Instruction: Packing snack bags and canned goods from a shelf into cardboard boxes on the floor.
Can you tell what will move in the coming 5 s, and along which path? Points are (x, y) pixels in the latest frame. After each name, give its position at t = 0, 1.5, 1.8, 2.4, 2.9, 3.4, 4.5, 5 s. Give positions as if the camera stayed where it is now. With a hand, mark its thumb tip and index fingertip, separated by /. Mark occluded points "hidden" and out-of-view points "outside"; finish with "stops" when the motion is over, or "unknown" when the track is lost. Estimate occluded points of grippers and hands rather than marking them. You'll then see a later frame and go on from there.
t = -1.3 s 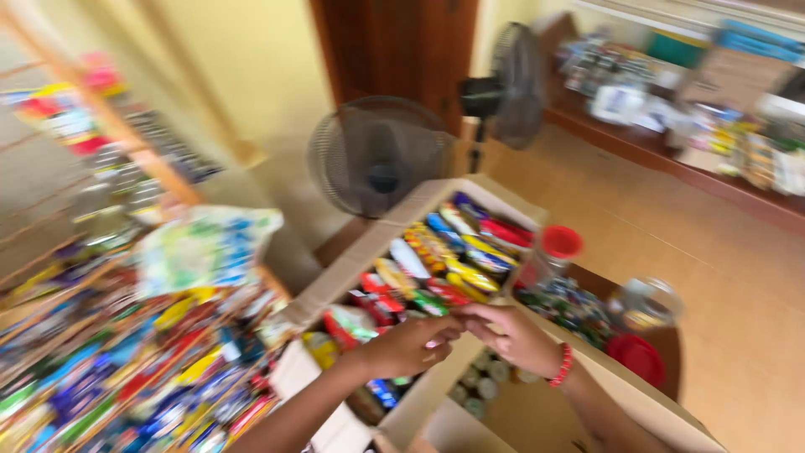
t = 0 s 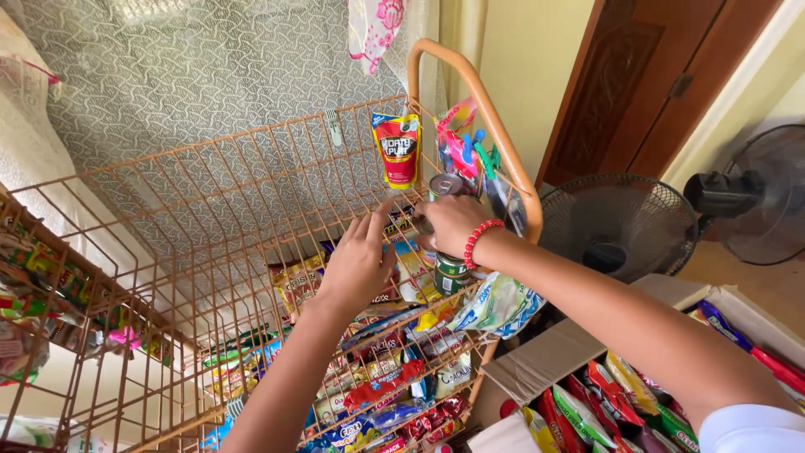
yellow and blue Argentina can: hidden (372, 224) (367, 226) (498, 283) outside outside outside outside
bright green can: hidden hidden (404, 206) (612, 307) outside outside outside outside
left hand: (390, 246)/(387, 198) (403, 236)/(341, 188) (401, 234)/(336, 193) (499, 300)/(454, 226) outside outside outside outside
right hand: (419, 242)/(419, 215) (399, 255)/(379, 224) (399, 234)/(401, 198) (605, 311)/(600, 272) outside outside outside outside

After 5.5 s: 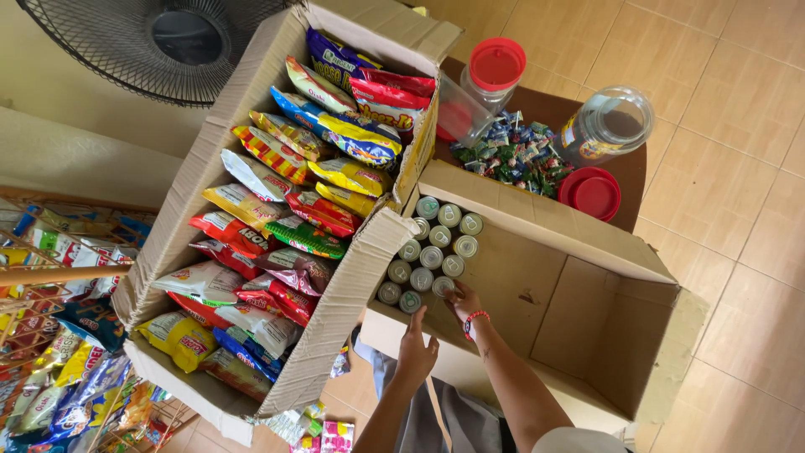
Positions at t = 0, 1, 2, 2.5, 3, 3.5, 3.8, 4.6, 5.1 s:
left hand: (434, 339)/(422, 306) (430, 337)/(418, 301) outside outside outside outside outside unknown
right hand: (445, 289)/(452, 279) (447, 278)/(475, 245) (190, 368)/(184, 348) outside outside outside outside outside outside

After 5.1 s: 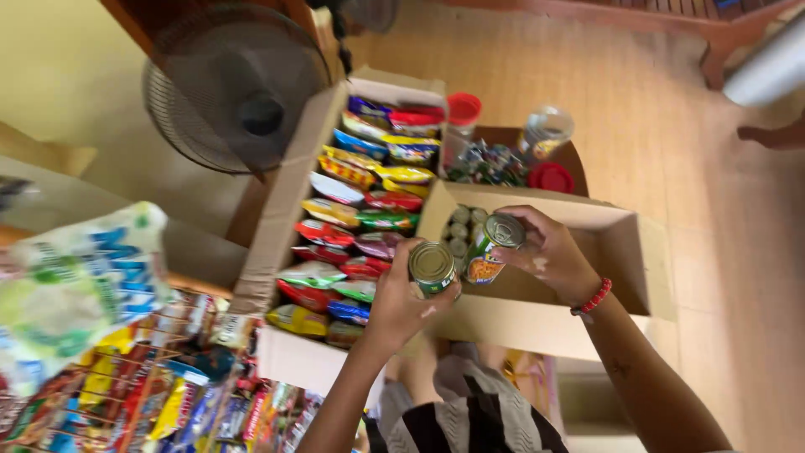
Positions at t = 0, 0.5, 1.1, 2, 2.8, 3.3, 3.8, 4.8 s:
dark green can with gold lid: (431, 269) (491, 269) (496, 274) (514, 214) (498, 218) stops
green and white can with orange food picture: (493, 249) (503, 269) (477, 286) hidden hidden hidden hidden hidden
yellow and orange can: (47, 250) (47, 250) (47, 250) (47, 250) (47, 250) (47, 250) (47, 250) (34, 298)
left hand: (457, 287)/(428, 241) (509, 274)/(484, 257) (514, 275)/(486, 265) (510, 254)/(505, 230) (519, 231)/(516, 213) (500, 221)/(503, 203) (196, 332)/(195, 306) outside
right hand: (496, 255)/(496, 218) (503, 266)/(520, 255) (481, 283)/(489, 273) (518, 212)/(519, 215) (514, 239)/(512, 232) (498, 187)/(491, 185) (245, 285)/(231, 279) outside

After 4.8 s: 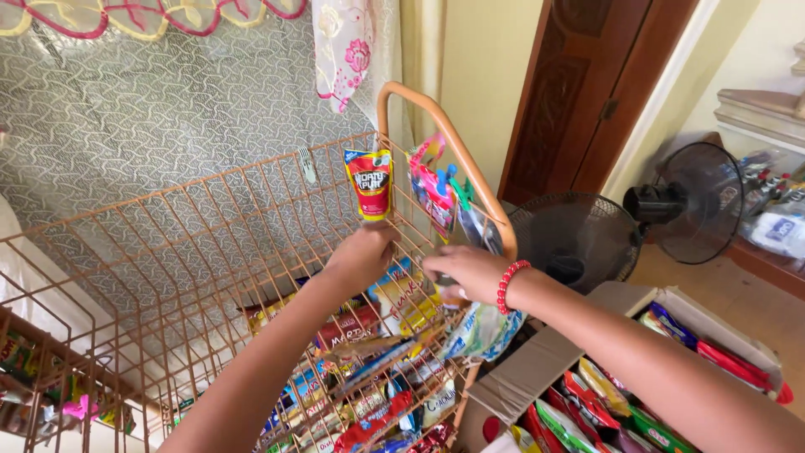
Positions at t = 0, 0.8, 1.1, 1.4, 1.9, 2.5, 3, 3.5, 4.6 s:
yellow and orange can: (449, 284) (439, 271) (438, 269) (516, 337) outside outside outside outside outside
red and yellow Datu Puti pouch: (370, 185) (382, 203) (382, 232) (441, 285) (697, 450) outside outside outside outside
left hand: (386, 251)/(398, 241) (368, 186)/(376, 180) (368, 206)/(380, 196) (429, 254)/(434, 237) (758, 446)/(733, 438) outside outside outside outside
right hand: (443, 291)/(438, 275) (439, 287)/(431, 262) (440, 280)/(436, 236) (516, 346)/(505, 274) outside outside outside outside outside

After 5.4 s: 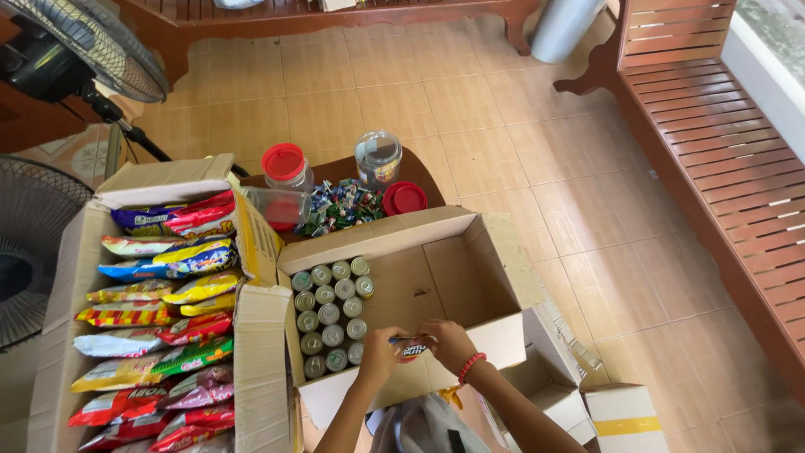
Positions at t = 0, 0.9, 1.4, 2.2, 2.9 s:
red and yellow Datu Puti pouch: (411, 347) (458, 260) (466, 231) (460, 232) (459, 233)
left hand: (406, 341)/(406, 336) (430, 290)/(433, 282) (431, 285)/(435, 279) (436, 281)/(440, 274) (435, 288)/(439, 280)
right hand: (421, 341)/(419, 339) (470, 256)/(465, 256) (475, 228)/(473, 228) (475, 233)/(469, 229) (474, 228)/(468, 223)

